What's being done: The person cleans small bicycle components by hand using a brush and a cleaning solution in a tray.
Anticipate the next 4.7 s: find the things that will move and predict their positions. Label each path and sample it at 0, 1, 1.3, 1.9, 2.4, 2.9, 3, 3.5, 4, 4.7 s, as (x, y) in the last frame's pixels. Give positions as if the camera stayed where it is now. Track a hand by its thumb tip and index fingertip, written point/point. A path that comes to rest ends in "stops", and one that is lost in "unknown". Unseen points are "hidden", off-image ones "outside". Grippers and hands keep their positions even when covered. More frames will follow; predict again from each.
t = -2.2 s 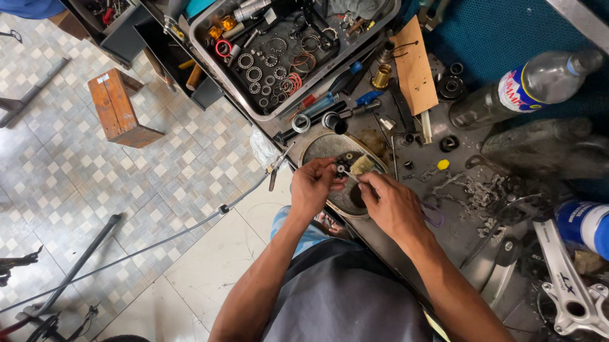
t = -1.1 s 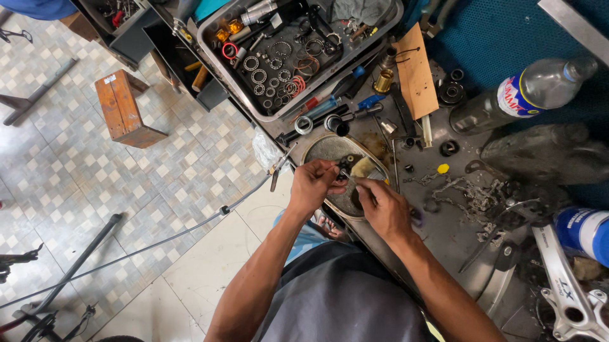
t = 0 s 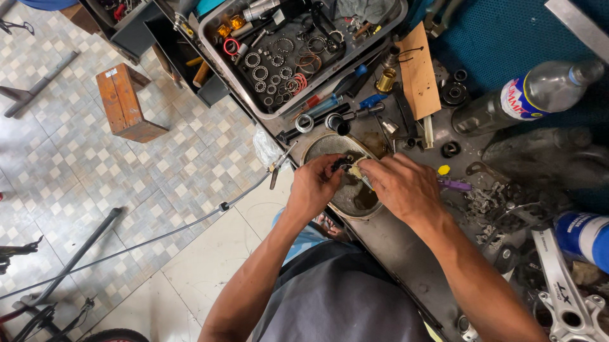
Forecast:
left hand: (341, 172)/(341, 155) (342, 171)/(345, 158) (341, 157)/(344, 149) (341, 168)/(340, 155) (340, 172)/(337, 165) (344, 171)/(345, 160) (341, 169)/(341, 159) (346, 167)/(347, 157) (343, 164)/(345, 159) (340, 168)/(338, 153)

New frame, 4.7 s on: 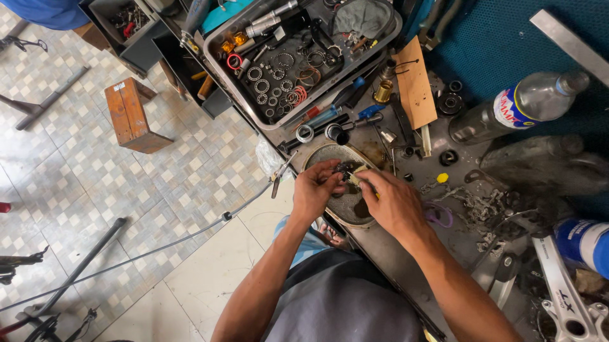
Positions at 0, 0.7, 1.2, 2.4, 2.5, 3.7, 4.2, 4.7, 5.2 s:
left hand: (340, 176)/(339, 162) (342, 178)/(340, 166) (343, 182)/(347, 169) (339, 178)/(338, 168) (339, 177)/(338, 168) (338, 177)/(337, 167) (339, 179)/(337, 172) (338, 178)/(334, 182) (338, 179)/(337, 175)
right hand: (361, 185)/(359, 173) (356, 189)/(354, 179) (355, 194)/(354, 184) (359, 183)/(358, 177) (358, 184)/(357, 179) (355, 183)/(356, 179) (349, 183)/(355, 181) (364, 181)/(367, 173) (361, 185)/(364, 178)

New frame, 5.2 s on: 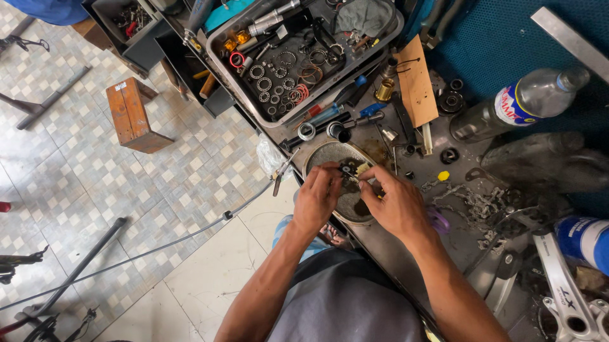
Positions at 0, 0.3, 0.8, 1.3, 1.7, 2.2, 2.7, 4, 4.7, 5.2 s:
black toothed jockey wheel: hidden hidden hidden hidden hidden hidden hidden hidden (334, 178) (348, 161)
thin metal pick tool: (358, 178) (362, 179) (359, 181) (386, 158) (363, 158) (362, 169) (353, 170) (359, 174) (378, 172) (375, 169)
left hand: (339, 178)/(337, 173) (341, 181)/(343, 176) (339, 187)/(345, 179) (338, 176)/(333, 159) (337, 174)/(339, 161) (341, 175)/(341, 162) (344, 178)/(341, 163) (346, 174)/(346, 168) (332, 176)/(330, 163) (347, 168)/(340, 156)
right hand: (362, 184)/(364, 177) (365, 187)/(368, 179) (361, 187)/(365, 179) (365, 171)/(363, 166) (368, 171)/(371, 160) (374, 179)/(376, 171) (370, 178)/(364, 165) (362, 177)/(366, 171) (386, 180)/(383, 170) (386, 177)/(384, 167)

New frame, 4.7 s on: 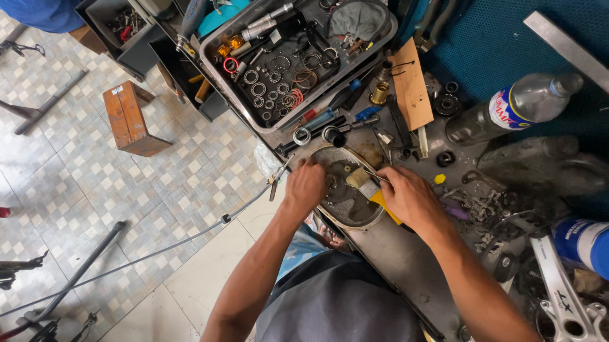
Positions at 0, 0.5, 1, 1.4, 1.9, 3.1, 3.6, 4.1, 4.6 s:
black toothed jockey wheel: (331, 181) (345, 163) (340, 163) (343, 161) (343, 159) (331, 180) (333, 172) stops
thin metal pick tool: (375, 175) (372, 172) (356, 168) (355, 168) (353, 167) (355, 168) (350, 177) (346, 180) (345, 182)
left hand: (329, 179)/(327, 166) (344, 171)/(337, 159) (340, 169)/(339, 159) (341, 169)/(340, 160) (337, 164)/(337, 160) (322, 176)/(326, 176) (327, 178)/(328, 169) (334, 177)/(333, 169) (332, 173)/(335, 174)
right hand: (383, 183)/(380, 172) (382, 180)/(380, 170) (367, 174)/(364, 165) (368, 177)/(365, 167) (360, 176)/(361, 167) (362, 172)/(363, 166) (361, 183)/(361, 177) (349, 183)/(352, 178) (342, 183)/(346, 184)

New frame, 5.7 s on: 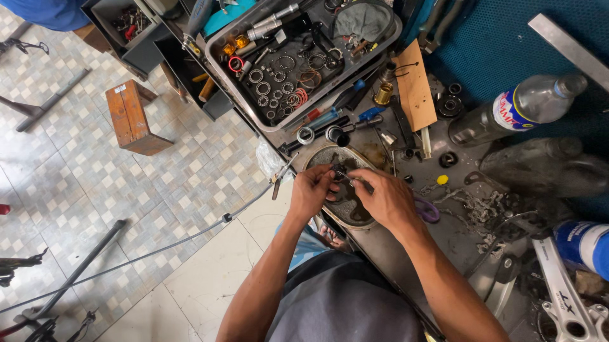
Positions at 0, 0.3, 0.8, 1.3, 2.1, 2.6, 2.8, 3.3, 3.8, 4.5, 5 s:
thin metal pick tool: (349, 178) (349, 178) (349, 177) (351, 179) (369, 171) (362, 180) (354, 180) (350, 180) stops
right hand: (355, 184)/(352, 173) (354, 183)/(352, 173) (356, 184)/(353, 174) (357, 185)/(354, 179) (369, 178)/(368, 166) (371, 190)/(361, 172) (360, 187)/(357, 174) (354, 185)/(351, 173) stops

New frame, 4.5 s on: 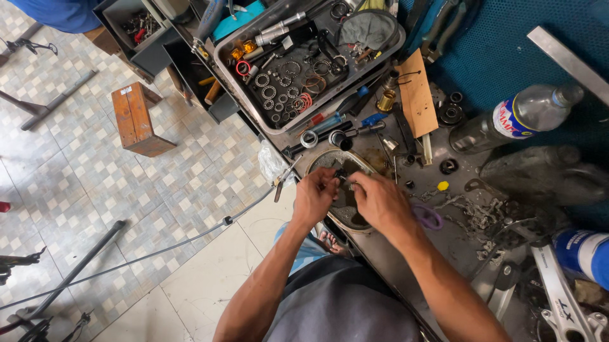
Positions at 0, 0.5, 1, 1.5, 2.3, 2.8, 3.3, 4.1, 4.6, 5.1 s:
black toothed jockey wheel: (340, 179) (340, 174) (340, 172) (342, 172) (343, 170) (345, 167) (335, 165) (337, 174) (340, 176) (341, 173)
thin metal pick tool: (349, 182) (349, 180) (358, 180) (352, 178) (353, 177) (363, 171) (358, 172) (350, 181) stops
left hand: (336, 179)/(335, 174) (336, 178)/(335, 172) (334, 178)/(335, 170) (335, 177)/(336, 171) (339, 174)/(338, 168) (336, 171)/(339, 163) (329, 168)/(325, 154) (333, 180)/(333, 171) stops
right hand: (356, 188)/(352, 180) (354, 188)/(350, 180) (362, 186)/(358, 175) (356, 183)/(353, 173) (355, 183)/(352, 175) (363, 180)/(362, 166) (368, 187)/(357, 169) (355, 186)/(353, 177) stops

